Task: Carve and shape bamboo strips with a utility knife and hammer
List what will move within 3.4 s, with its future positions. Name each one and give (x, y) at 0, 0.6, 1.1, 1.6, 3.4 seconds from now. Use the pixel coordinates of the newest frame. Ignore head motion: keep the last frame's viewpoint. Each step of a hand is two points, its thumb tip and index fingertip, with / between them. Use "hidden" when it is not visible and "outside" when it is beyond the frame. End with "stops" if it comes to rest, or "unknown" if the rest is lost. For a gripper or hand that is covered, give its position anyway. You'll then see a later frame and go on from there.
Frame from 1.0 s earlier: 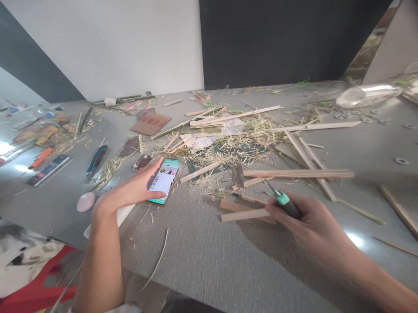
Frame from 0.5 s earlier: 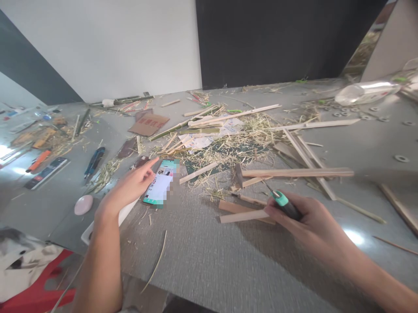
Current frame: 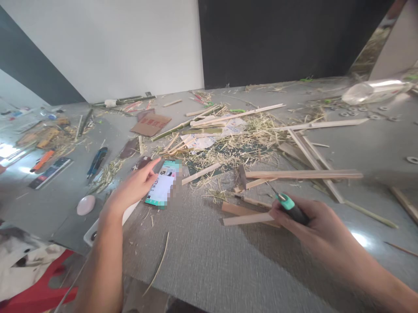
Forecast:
left hand: (158, 174)/(161, 159) (158, 175)/(161, 159) (170, 179)/(161, 157) (169, 179)/(160, 156) unknown

